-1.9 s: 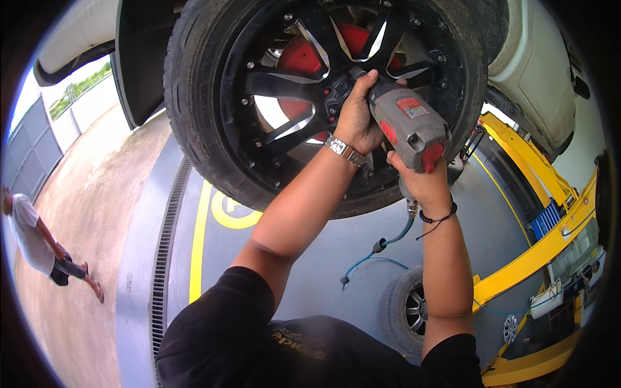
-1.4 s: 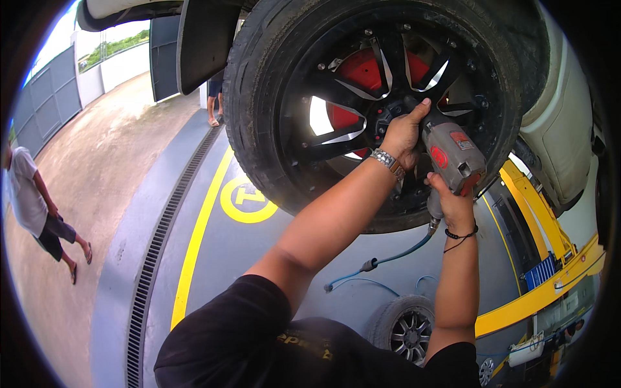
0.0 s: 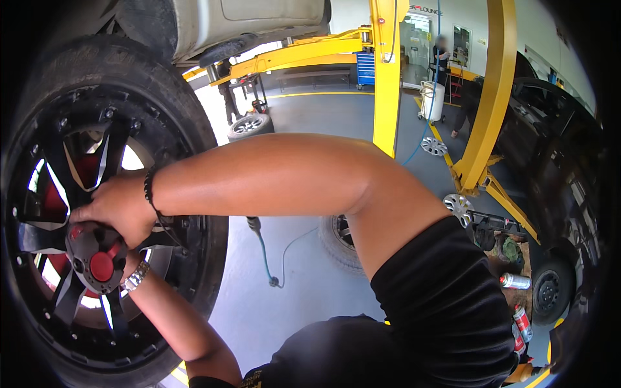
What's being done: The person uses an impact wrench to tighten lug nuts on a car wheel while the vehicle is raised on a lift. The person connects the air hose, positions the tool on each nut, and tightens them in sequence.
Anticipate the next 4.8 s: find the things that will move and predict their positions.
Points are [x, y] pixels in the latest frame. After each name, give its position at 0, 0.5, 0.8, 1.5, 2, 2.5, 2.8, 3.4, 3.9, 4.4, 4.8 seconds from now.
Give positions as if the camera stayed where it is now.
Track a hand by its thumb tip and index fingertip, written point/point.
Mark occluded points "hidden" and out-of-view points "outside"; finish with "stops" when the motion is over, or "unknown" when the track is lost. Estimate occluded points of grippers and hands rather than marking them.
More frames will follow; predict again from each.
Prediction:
grey and red pneumatic impact wrench: [96, 254] [108, 229] [119, 231] [107, 212] [243, 196] [175, 209] [173, 209] [172, 207] [170, 208] [177, 205] [178, 278]
left hand: [69, 244]/[80, 215] [70, 247]/[82, 204] [74, 232]/[88, 206] [68, 219]/[79, 200] [163, 194]/[185, 181] [124, 203]/[139, 195] [125, 211]/[145, 188] [133, 210]/[148, 188] [127, 209]/[141, 188] [136, 202]/[146, 185] [116, 265]/[122, 247]
right hand: [119, 249]/[79, 223] [132, 228]/[74, 209] [151, 247]/[99, 204] [132, 237]/[105, 199] [260, 216]/[249, 206] [191, 232]/[181, 212] [193, 223]/[146, 188] [199, 220]/[142, 185] [197, 213]/[137, 187] [208, 209]/[148, 185] [207, 283]/[138, 243]

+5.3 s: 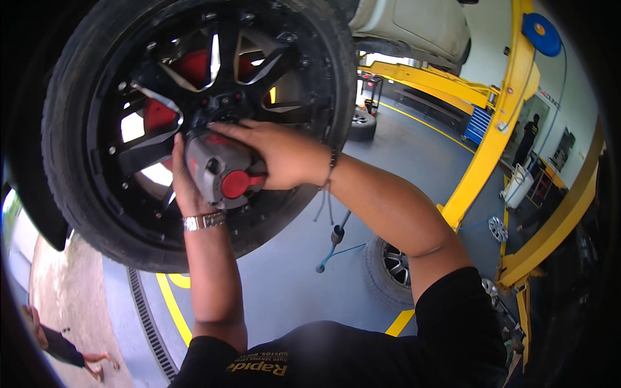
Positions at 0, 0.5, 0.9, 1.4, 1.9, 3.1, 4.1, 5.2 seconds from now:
grey and red pneumatic impact wrench: [222, 167] [224, 168] [229, 167] [226, 167] [262, 196] [300, 113] [291, 112] [314, 215]
left hand: [174, 142]/[197, 133] [176, 152]/[199, 131] [180, 147]/[204, 125] [179, 148]/[204, 125] [205, 158]/[234, 141] [243, 97]/[259, 92] [239, 101]/[273, 81] [264, 180]/[275, 163]
right hand: [246, 183]/[216, 125] [257, 164]/[205, 131] [271, 160]/[206, 125] [261, 166]/[209, 130] [298, 204]/[244, 146] [324, 127]/[269, 82] [320, 126]/[267, 82] [338, 218]/[295, 161]

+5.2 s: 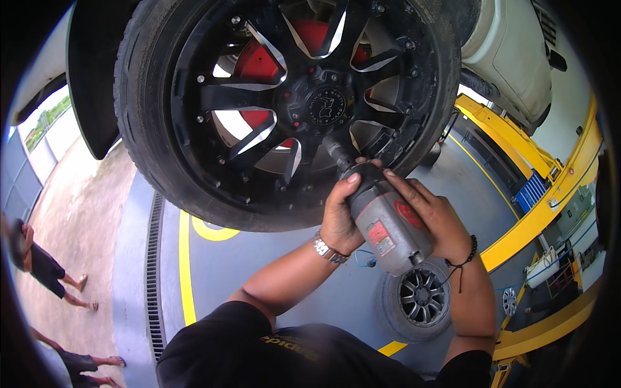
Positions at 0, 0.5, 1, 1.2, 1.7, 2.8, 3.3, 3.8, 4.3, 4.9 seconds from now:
grey and red pneumatic impact wrench: [386, 221] [322, 174] [319, 176] [316, 175] [317, 171] [329, 284] [337, 281] [359, 259] [365, 184] [353, 173]
left hand: [354, 169]/[366, 157] [295, 129]/[314, 130] [279, 142]/[314, 127] [280, 141]/[314, 127] [279, 135]/[309, 123] [321, 253]/[336, 265] [325, 249]/[339, 261] [348, 204]/[357, 210] [341, 136]/[348, 140] [332, 133]/[347, 141]
right hand: [402, 232]/[391, 163] [332, 202]/[337, 136] [353, 184]/[319, 132] [350, 181]/[321, 131] [346, 189]/[323, 128] [352, 308]/[345, 277] [348, 318]/[353, 274] [349, 274]/[378, 227] [364, 209]/[379, 157] [355, 196]/[365, 138]

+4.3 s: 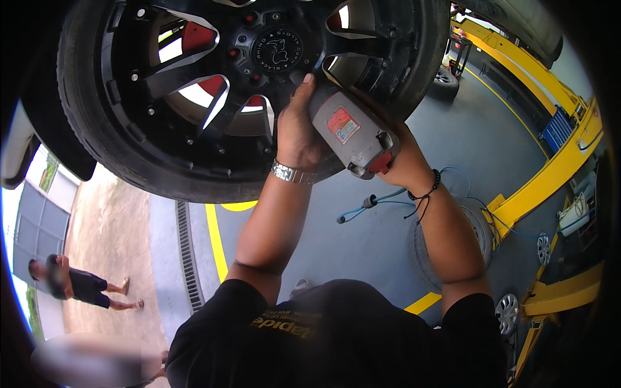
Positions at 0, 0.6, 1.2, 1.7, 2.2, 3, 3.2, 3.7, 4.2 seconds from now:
grey and red pneumatic impact wrench: [348, 128] [332, 118] [363, 158] [294, 44] [262, 52] [396, 172] [386, 162] [392, 136] [416, 167]
left hand: [305, 78]/[320, 81] [294, 78]/[317, 82] [309, 96]/[348, 89] [240, 12]/[260, 11] [269, 23]/[275, 15] [343, 94]/[377, 97] [312, 81]/[359, 76] [325, 82]/[369, 76] [365, 94]/[414, 99]
right hand: [356, 158]/[355, 92] [343, 145]/[334, 73] [377, 175]/[357, 89] [315, 89]/[300, 6] [304, 68]/[265, 9] [394, 180]/[402, 114] [389, 167]/[394, 102] [356, 207]/[370, 158] [379, 220]/[400, 169]

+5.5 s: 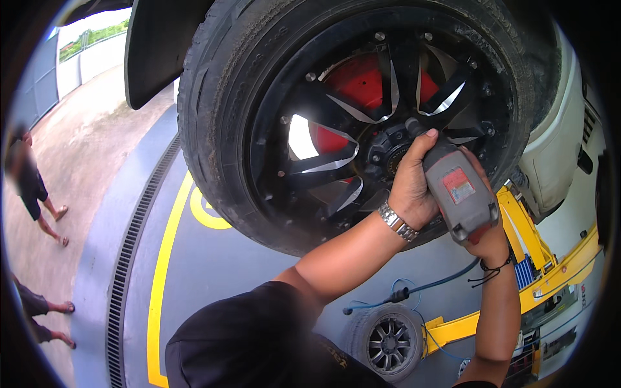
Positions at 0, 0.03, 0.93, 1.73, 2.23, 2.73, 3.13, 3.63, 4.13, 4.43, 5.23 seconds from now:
grey and red pneumatic impact wrench: [457, 187] [462, 188] [454, 178] [449, 178] [439, 256] [432, 226] [438, 217] [437, 217] [440, 254] [403, 255] [341, 164]
left hand: [434, 128]/[450, 140] [435, 129]/[451, 140] [430, 126]/[449, 137] [415, 124]/[444, 133] [444, 209]/[450, 218] [428, 178]/[433, 186] [425, 170]/[440, 179] [425, 167]/[437, 175] [432, 199]/[445, 205] [392, 183]/[415, 185] [353, 139]/[342, 111]
right hand: [448, 218]/[462, 171] [449, 221]/[460, 174] [441, 208]/[455, 154] [444, 212]/[462, 139] [419, 272]/[450, 237] [422, 247]/[453, 203] [429, 238]/[454, 189] [429, 239]/[454, 188] [428, 274]/[466, 222] [391, 278]/[443, 217] [389, 203]/[388, 149]

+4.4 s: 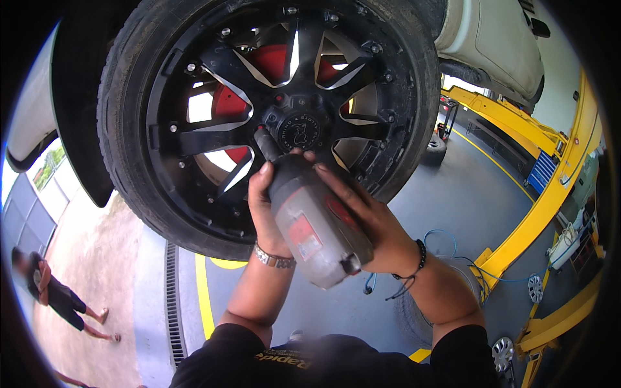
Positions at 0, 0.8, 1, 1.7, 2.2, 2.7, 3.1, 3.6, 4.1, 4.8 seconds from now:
grey and red pneumatic impact wrench: [315, 223] [246, 172] [263, 177] [286, 178] [384, 189] [356, 134] [328, 130] [330, 138] [357, 280] [309, 226]
left hand: [262, 168]/[297, 154] [255, 144]/[239, 127] [241, 132]/[271, 132] [242, 148]/[274, 125] [336, 128]/[367, 131] [305, 105]/[335, 100] [329, 114]/[301, 94] [335, 118]/[322, 98] [340, 237]/[346, 233] [282, 171]/[295, 185]
right hand: [329, 249]/[330, 168] [295, 182]/[267, 138] [296, 205]/[282, 135] [327, 181]/[277, 129] [384, 215]/[385, 134] [372, 161]/[352, 95] [350, 151]/[330, 94] [358, 165]/[344, 101] [353, 285]/[361, 254] [297, 256]/[310, 202]

